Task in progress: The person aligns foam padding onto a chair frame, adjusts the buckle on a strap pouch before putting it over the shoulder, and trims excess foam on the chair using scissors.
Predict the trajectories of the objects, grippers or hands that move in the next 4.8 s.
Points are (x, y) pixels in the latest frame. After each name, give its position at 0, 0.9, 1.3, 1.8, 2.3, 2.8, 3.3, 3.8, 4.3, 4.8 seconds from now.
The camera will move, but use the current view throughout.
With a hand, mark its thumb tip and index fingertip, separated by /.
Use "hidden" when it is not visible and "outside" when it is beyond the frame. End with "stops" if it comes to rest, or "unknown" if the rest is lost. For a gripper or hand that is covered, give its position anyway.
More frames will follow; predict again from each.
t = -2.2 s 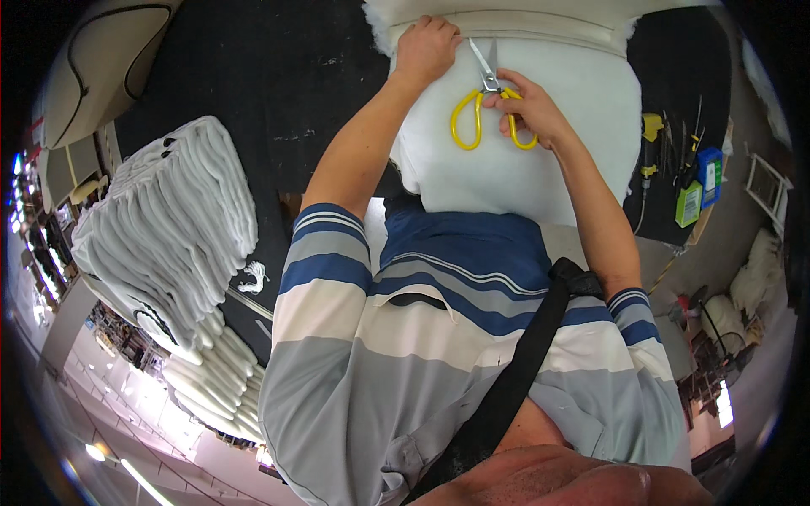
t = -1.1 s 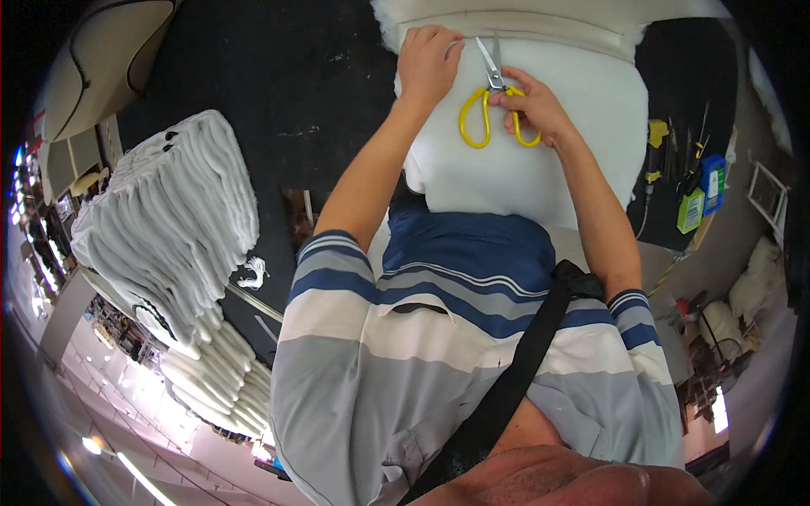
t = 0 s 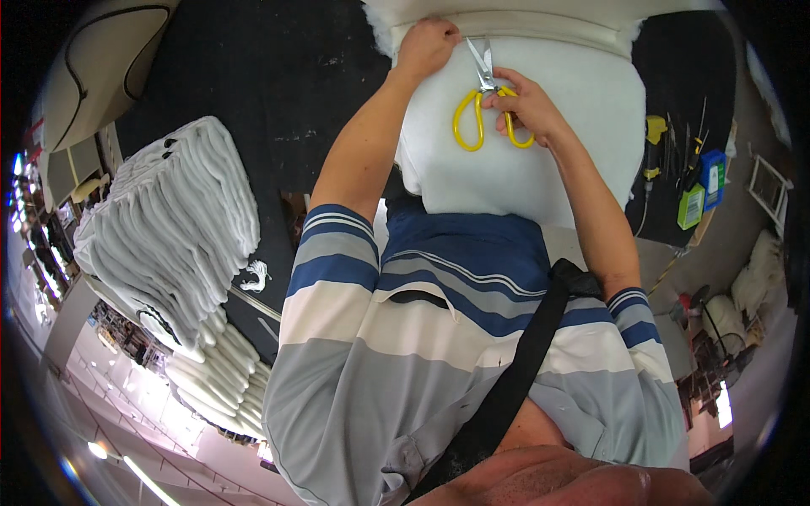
yellow-handled scissors: (489, 96) (477, 69) (475, 66) (480, 75) (615, 92) (610, 100) (608, 99) stops
left hand: (458, 37)/(454, 33) (458, 34)/(457, 36) (453, 28)/(447, 32) (461, 40)/(459, 35) (555, 35)/(556, 31) (586, 50)/(589, 47) (579, 44)/(575, 40) stops
right hand: (494, 101)/(492, 75) (474, 71)/(477, 53) (471, 66)/(470, 60) (481, 81)/(485, 59) (617, 100)/(614, 75) (619, 110)/(609, 87) (617, 110)/(609, 85) (619, 111)/(609, 87) (615, 107)/(606, 86) (612, 106)/(603, 85)

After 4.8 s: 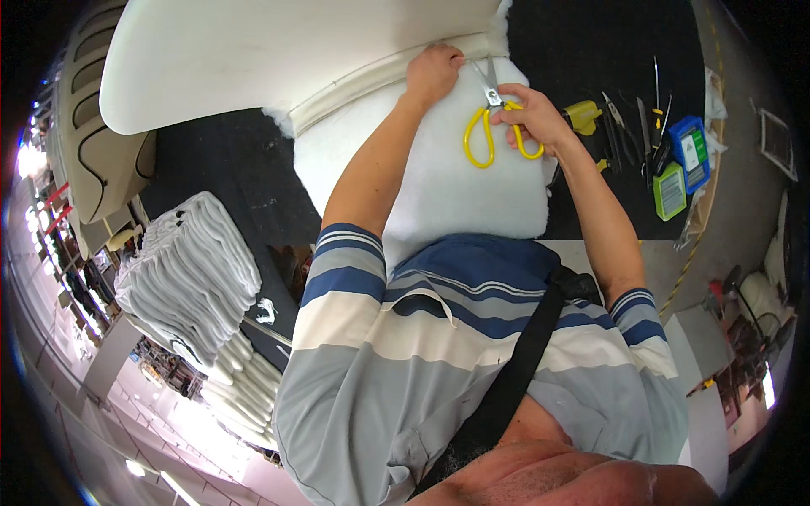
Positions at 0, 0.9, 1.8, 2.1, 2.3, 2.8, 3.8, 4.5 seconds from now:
yellow-handled scissors: (496, 109) (484, 94) (460, 116) stops
left hand: (461, 60)/(459, 57) (445, 65)/(443, 60) (418, 68)/(416, 67) (414, 70)/(414, 67) (380, 71)/(380, 64) (378, 82)/(377, 79) (419, 70)/(418, 66) (421, 67)/(419, 66)
right hand: (502, 117)/(498, 95) (486, 100)/(486, 81) (464, 122)/(462, 99) stops

